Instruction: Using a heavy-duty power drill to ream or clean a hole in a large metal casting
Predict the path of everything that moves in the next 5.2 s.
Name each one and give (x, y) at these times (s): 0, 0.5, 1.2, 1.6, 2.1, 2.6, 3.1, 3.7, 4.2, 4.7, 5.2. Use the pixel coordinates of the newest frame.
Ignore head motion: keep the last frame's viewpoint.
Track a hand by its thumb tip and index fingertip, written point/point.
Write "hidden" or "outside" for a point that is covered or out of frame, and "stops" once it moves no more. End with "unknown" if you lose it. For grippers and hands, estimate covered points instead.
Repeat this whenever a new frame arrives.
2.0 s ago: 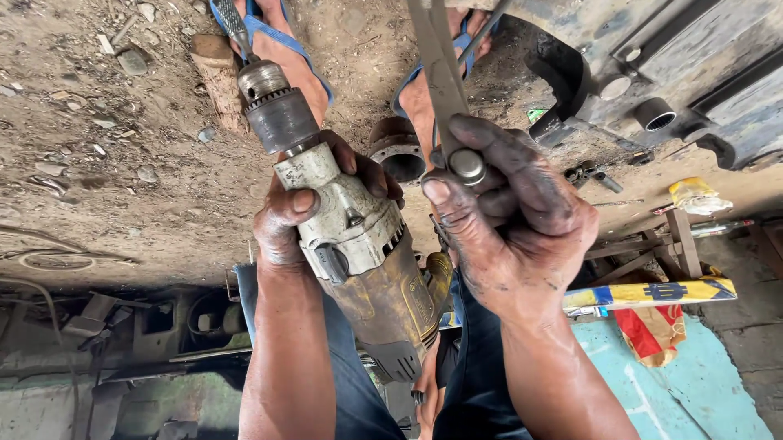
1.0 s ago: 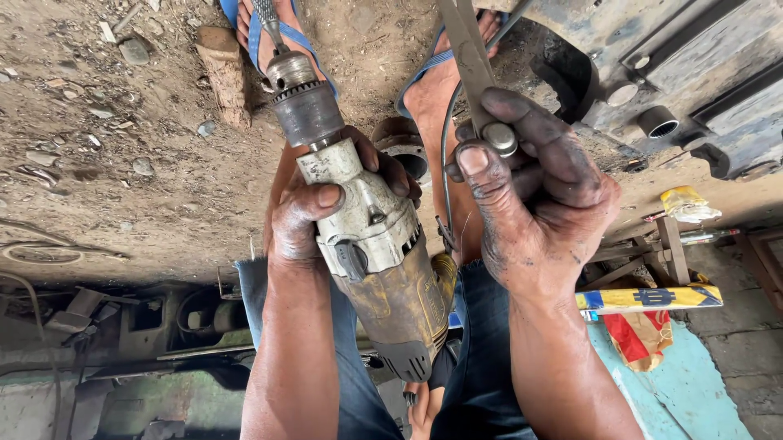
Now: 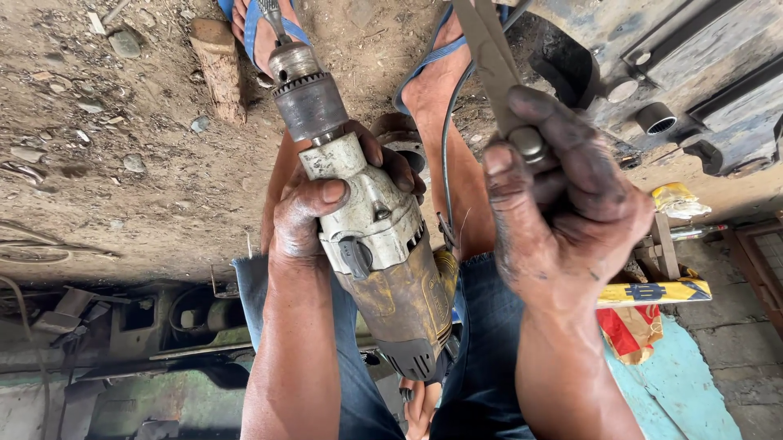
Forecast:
yellow and grey power drill: (377, 237) (378, 238) (375, 237) (372, 237) (373, 236) (372, 239) (372, 237) (375, 231) (389, 227) stops
flat steel calipers: (493, 59) (510, 50) (509, 50) (514, 50) (508, 53) (509, 54) (502, 56) (470, 59) (453, 63) (459, 54) (464, 54)
left hand: (341, 195)/(379, 158) (342, 195)/(379, 156) (336, 194)/(377, 155) (334, 191)/(374, 152) (336, 190)/(376, 152) (334, 192)/(373, 156) (334, 184)/(341, 128) (340, 181)/(373, 144) (350, 180)/(387, 145) (351, 175)/(382, 142) (344, 174)/(380, 140)
right hand: (497, 150)/(521, 110) (508, 127)/(526, 80) (496, 120)/(512, 110) (508, 123)/(520, 78) (499, 130)/(516, 86) (494, 132)/(513, 81) (503, 147)/(523, 90) (474, 129)/(494, 85) (470, 132)/(500, 84) (480, 124)/(505, 78) (485, 124)/(503, 82)

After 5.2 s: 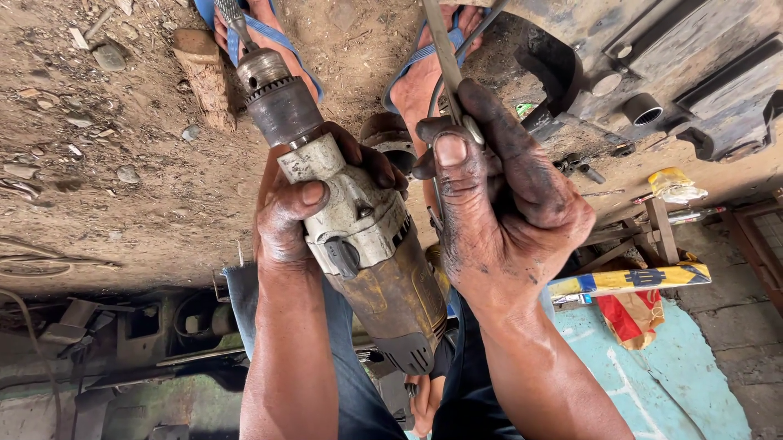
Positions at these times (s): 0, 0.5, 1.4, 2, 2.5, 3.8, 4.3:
yellow and grey power drill: (363, 238) (359, 239) (340, 243) (378, 248) (437, 331) (530, 121) (512, 114)
flat steel calipers: (445, 56) (450, 53) (467, 52) (772, 114) (702, 0) stops
left hand: (320, 193)/(357, 155) (317, 196)/(355, 153) (303, 199)/(343, 157) (321, 210)/(359, 170) (377, 263)/(414, 224) (470, 21)/(522, 7) outside
right hand: (453, 140)/(471, 96) (446, 141)/(466, 89) (440, 141)/(470, 94) (695, 199)/(720, 181) (661, 253)/(672, 219) (551, 323)/(627, 267) (552, 321)/(655, 244)

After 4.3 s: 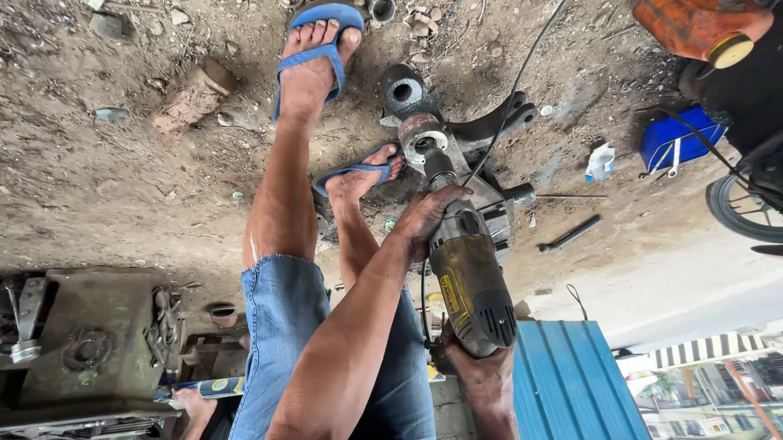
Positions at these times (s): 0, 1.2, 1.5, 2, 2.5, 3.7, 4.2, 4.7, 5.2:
right hand: (446, 340)/(488, 311) (454, 348)/(490, 318) (454, 343)/(497, 318) (455, 344)/(500, 315) (457, 343)/(498, 317) (457, 346)/(516, 319) (455, 345)/(506, 318) (457, 344)/(510, 321) (458, 348)/(477, 321)

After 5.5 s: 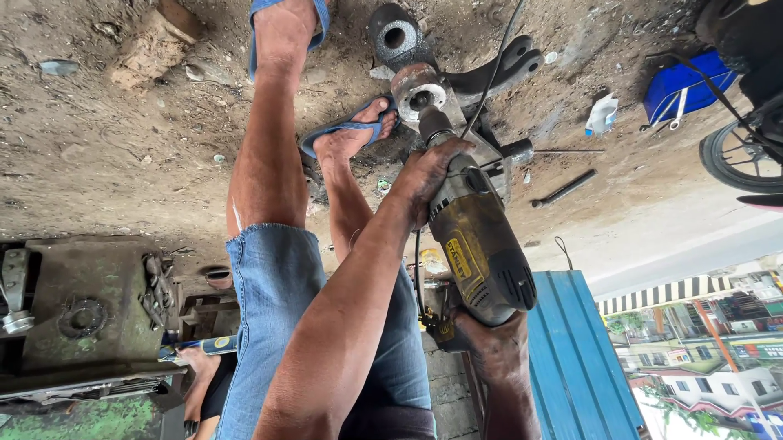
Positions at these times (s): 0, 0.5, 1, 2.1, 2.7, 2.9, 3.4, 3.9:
left hand: (470, 145)/(467, 155) (468, 143)/(469, 152) (467, 149)/(466, 153) (465, 151)/(460, 164) (464, 147)/(461, 161) (461, 151)/(458, 158) (464, 146)/(457, 160) (460, 142)/(452, 161)
right hand: (456, 312)/(508, 290) (456, 311)/(513, 277) (457, 312)/(506, 283) (447, 319)/(452, 294) (451, 315)/(456, 286) (448, 312)/(451, 292) (447, 313)/(453, 290) (445, 318)/(448, 296)

